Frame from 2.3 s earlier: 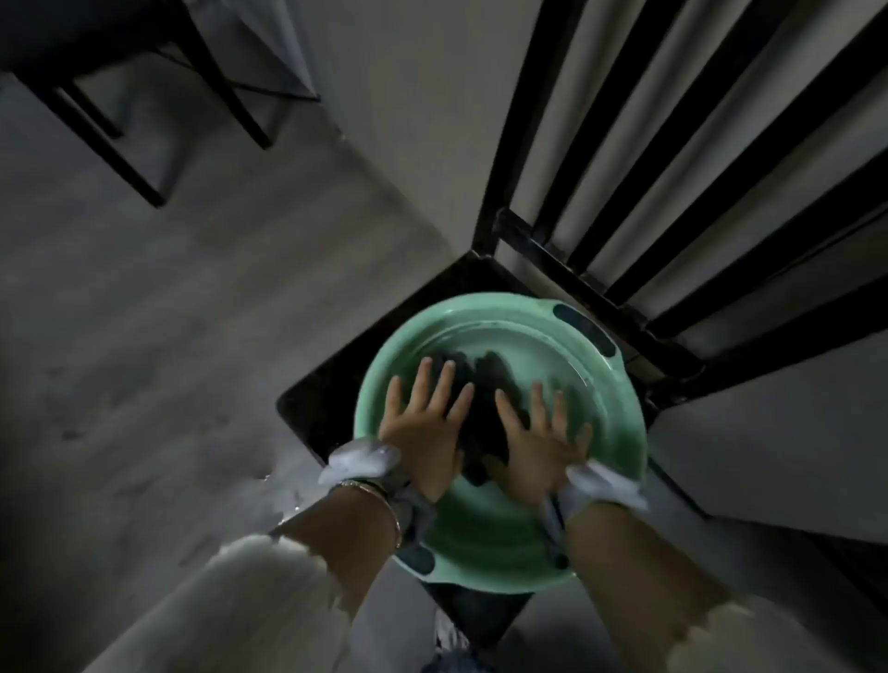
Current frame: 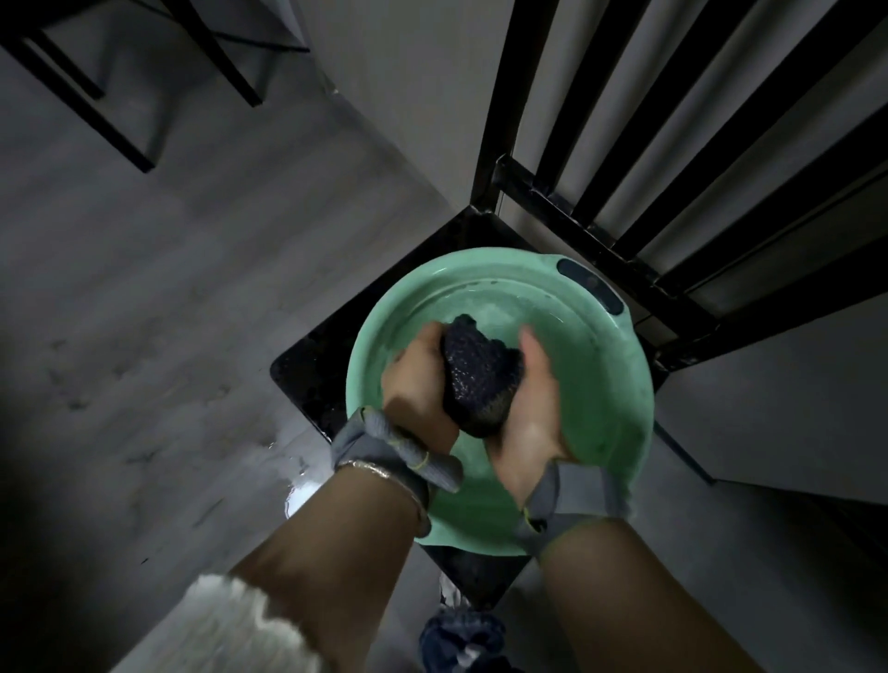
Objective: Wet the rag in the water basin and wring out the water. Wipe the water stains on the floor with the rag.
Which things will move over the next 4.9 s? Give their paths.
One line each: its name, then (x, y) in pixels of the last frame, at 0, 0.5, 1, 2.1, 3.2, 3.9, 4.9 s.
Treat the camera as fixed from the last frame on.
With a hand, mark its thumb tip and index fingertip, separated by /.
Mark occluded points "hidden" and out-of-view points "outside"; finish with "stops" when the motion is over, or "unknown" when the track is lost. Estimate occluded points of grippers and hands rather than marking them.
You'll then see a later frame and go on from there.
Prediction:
dark blue-gray rag: (479, 375) (466, 386) (465, 381) (476, 378) (516, 407) outside outside
left hand: (457, 326)/(465, 328) (437, 319)/(468, 351) (448, 314)/(456, 339) (432, 332)/(431, 361) (471, 366)/(484, 394) outside/(17, 664) outside

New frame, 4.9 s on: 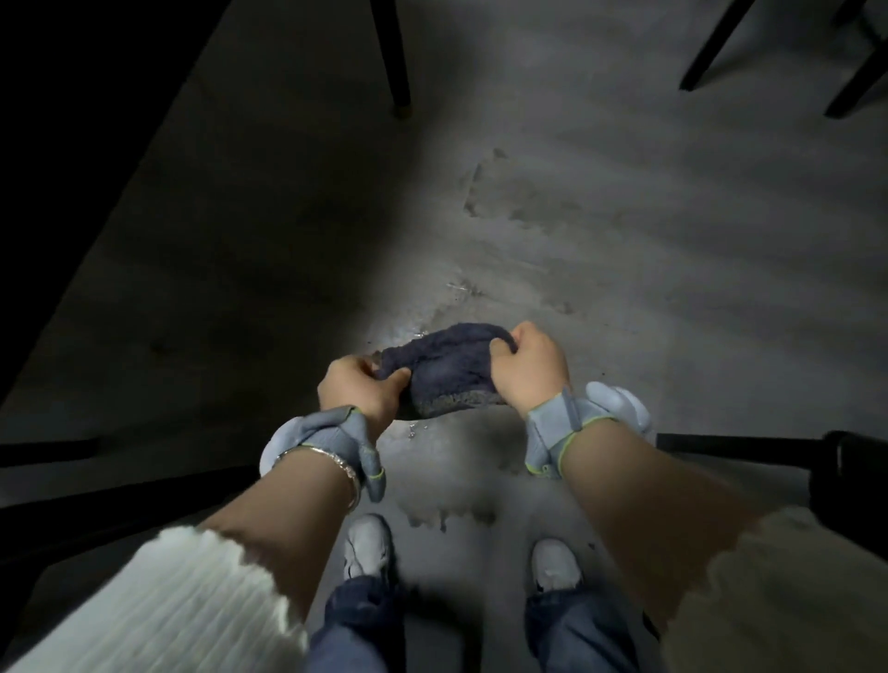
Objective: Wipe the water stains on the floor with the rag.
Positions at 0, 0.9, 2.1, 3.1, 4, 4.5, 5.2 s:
dark blue-gray rag: (447, 369) (457, 463) (514, 493) (506, 449) (444, 496) (442, 449) (413, 528)
left hand: (403, 362)/(388, 379) (451, 445)/(432, 453) (462, 517)/(461, 499) (447, 470)/(440, 450) (403, 496)/(397, 482) (385, 492)/(376, 472) (357, 499)/(347, 486)
right hand: (500, 332)/(508, 350) (454, 465)/(465, 471) (511, 486)/(524, 472) (489, 459)/(499, 434) (432, 522)/(436, 493) (440, 458)/(440, 433) (390, 560)/(388, 550)

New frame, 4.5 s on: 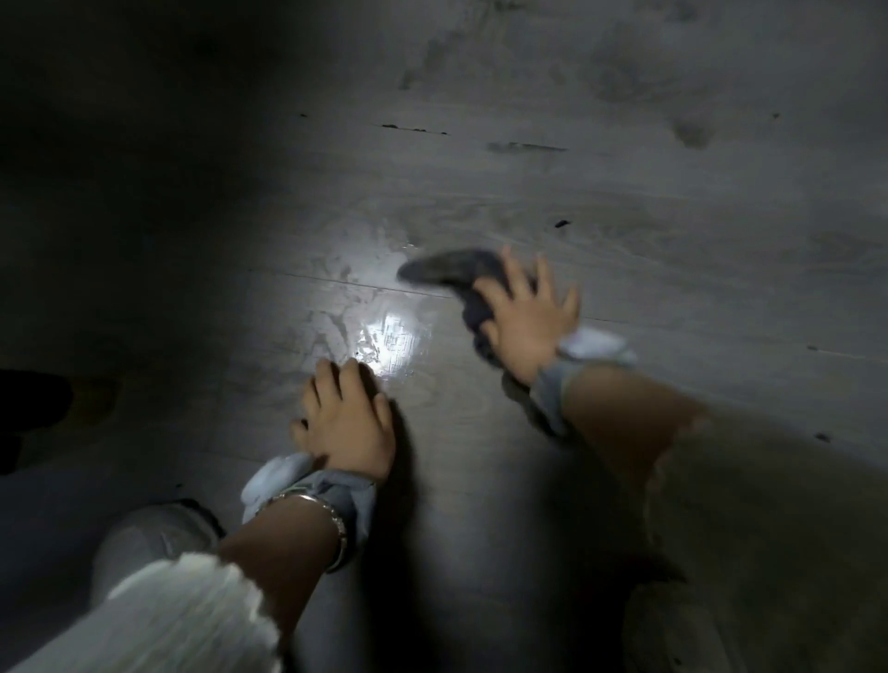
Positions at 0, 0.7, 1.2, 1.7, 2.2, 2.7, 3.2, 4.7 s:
dark blue-gray rag: (483, 298) (447, 462) (369, 224) (372, 429) (267, 291) (383, 436) (442, 349) (358, 242)
left hand: (377, 393)/(351, 359) (316, 415)/(291, 395) (288, 366)/(261, 352) (245, 413)/(225, 412) (203, 403)/(178, 393) (273, 399)/(258, 389) (291, 382)/(267, 374) (320, 306)/(251, 264)
right hand: (481, 315)/(474, 269) (406, 533)/(398, 514) (386, 249)/(359, 203) (333, 503)/(341, 495) (274, 318)/(251, 271) (387, 485)/(367, 425) (462, 352)/(472, 300) (337, 335)/(326, 286)

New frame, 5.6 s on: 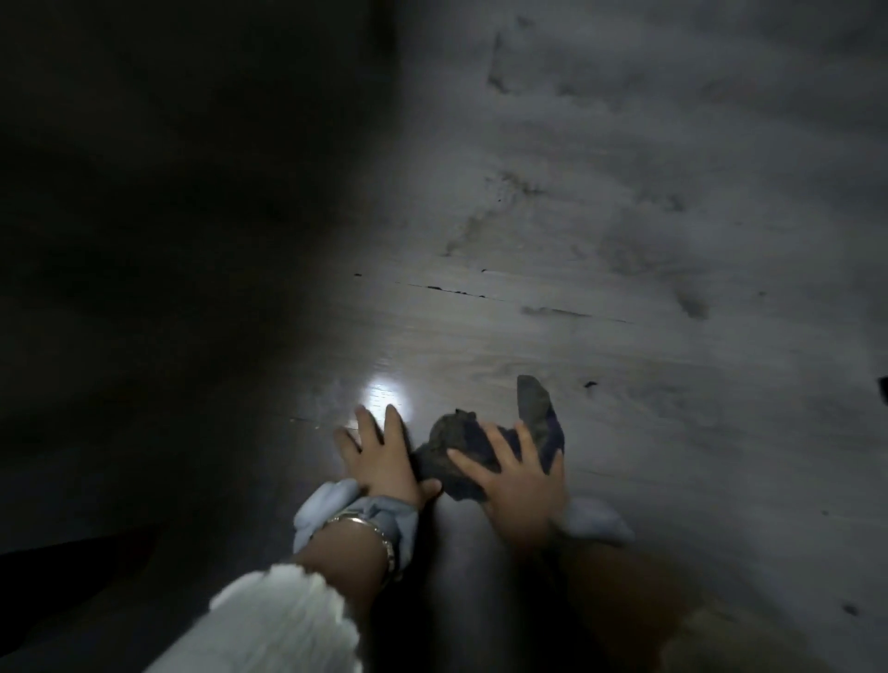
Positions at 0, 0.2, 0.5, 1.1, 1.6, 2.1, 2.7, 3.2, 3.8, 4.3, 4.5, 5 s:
dark blue-gray rag: (493, 444) (530, 344) (540, 304) (600, 363) (643, 389) (693, 329) (720, 246) (706, 288) (713, 279) (736, 255) (724, 207) (688, 284)
left hand: (439, 480)/(388, 403) (488, 471)/(427, 368) (498, 475)/(425, 368) (594, 464)/(541, 353) (602, 458)/(548, 345) (655, 387)/(618, 290) (692, 371)/(634, 279) (687, 368)/(631, 275) (696, 369)/(633, 274) (701, 361)/(628, 270) (694, 361)/(628, 272) (661, 349)/(634, 279)
right hand: (463, 538)/(458, 463) (514, 358)/(498, 321) (517, 323)/(509, 289) (580, 377)/(567, 341) (637, 420)/(612, 371) (677, 342)/(676, 295) (697, 264)/(694, 232) (688, 303)/(680, 266) (677, 300)/(681, 282) (707, 257)/(734, 226) (702, 209)/(716, 183) (669, 309)/(669, 284)

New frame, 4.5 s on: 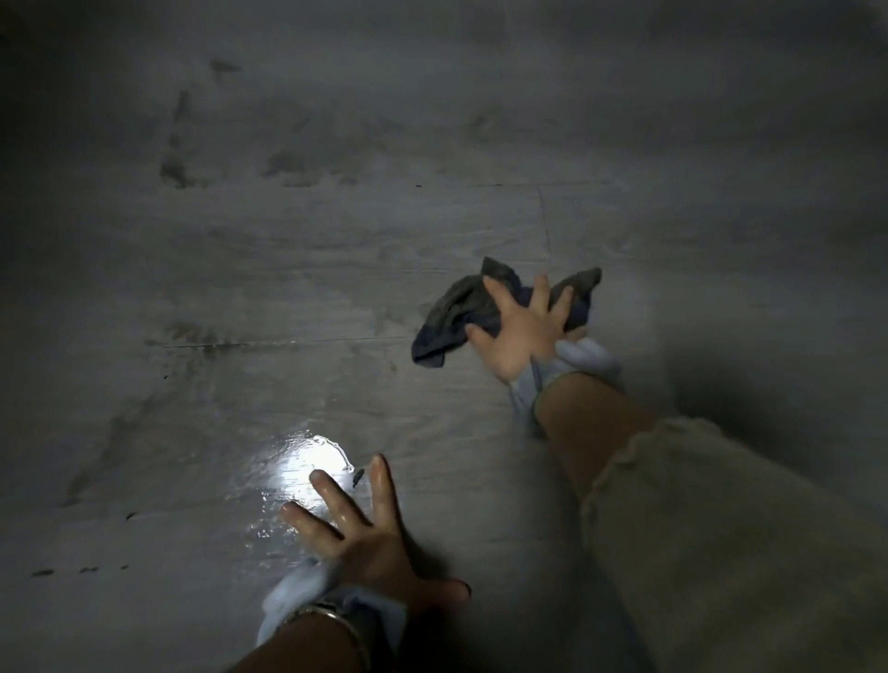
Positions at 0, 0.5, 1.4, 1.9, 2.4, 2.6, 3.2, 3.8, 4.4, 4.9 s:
dark blue-gray rag: (499, 308) (440, 465) (348, 338) (282, 534) (248, 358) (246, 345) (166, 535) (167, 319) (102, 498) (54, 322)
left hand: (467, 577)/(363, 452) (403, 591)/(368, 468) (330, 634)/(276, 472) (217, 605)/(161, 474) (213, 596)/(95, 487) (202, 598)/(97, 481) (23, 602)/(21, 489) (78, 605)/(37, 448) outside outside
right hand: (468, 319)/(487, 272) (410, 519)/(417, 466) (324, 364)/(328, 322) (194, 654)/(231, 598) (214, 363)/(226, 342) (213, 358)/(222, 329) outside/(126, 595) (132, 339)/(156, 308) (20, 668)/(40, 553) (11, 370)/outside

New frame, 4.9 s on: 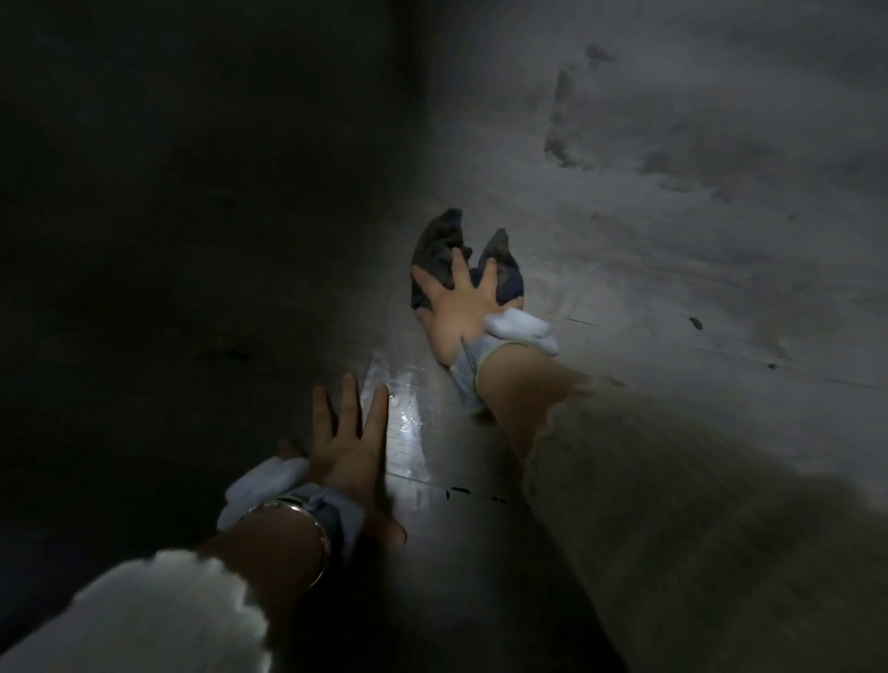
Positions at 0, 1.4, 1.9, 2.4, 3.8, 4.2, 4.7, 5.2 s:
dark blue-gray rag: (463, 269) (527, 436) (585, 278) (679, 415) outside (867, 312) (754, 321) (760, 196)
left hand: (402, 537)/(380, 378) (451, 431)/(426, 362) (512, 434)/(507, 335) (608, 430)/(616, 348) (815, 412)/(763, 310) (749, 363)/(720, 275) (694, 373)/(629, 262) (703, 373)/(646, 258)
right hand: (423, 303)/(412, 260) (504, 519)/(486, 471) (556, 318)/(538, 270) (643, 518)/(639, 440) outside/(882, 307) (843, 326)/(860, 282) (709, 384)/(706, 344) (708, 218)/(723, 185)

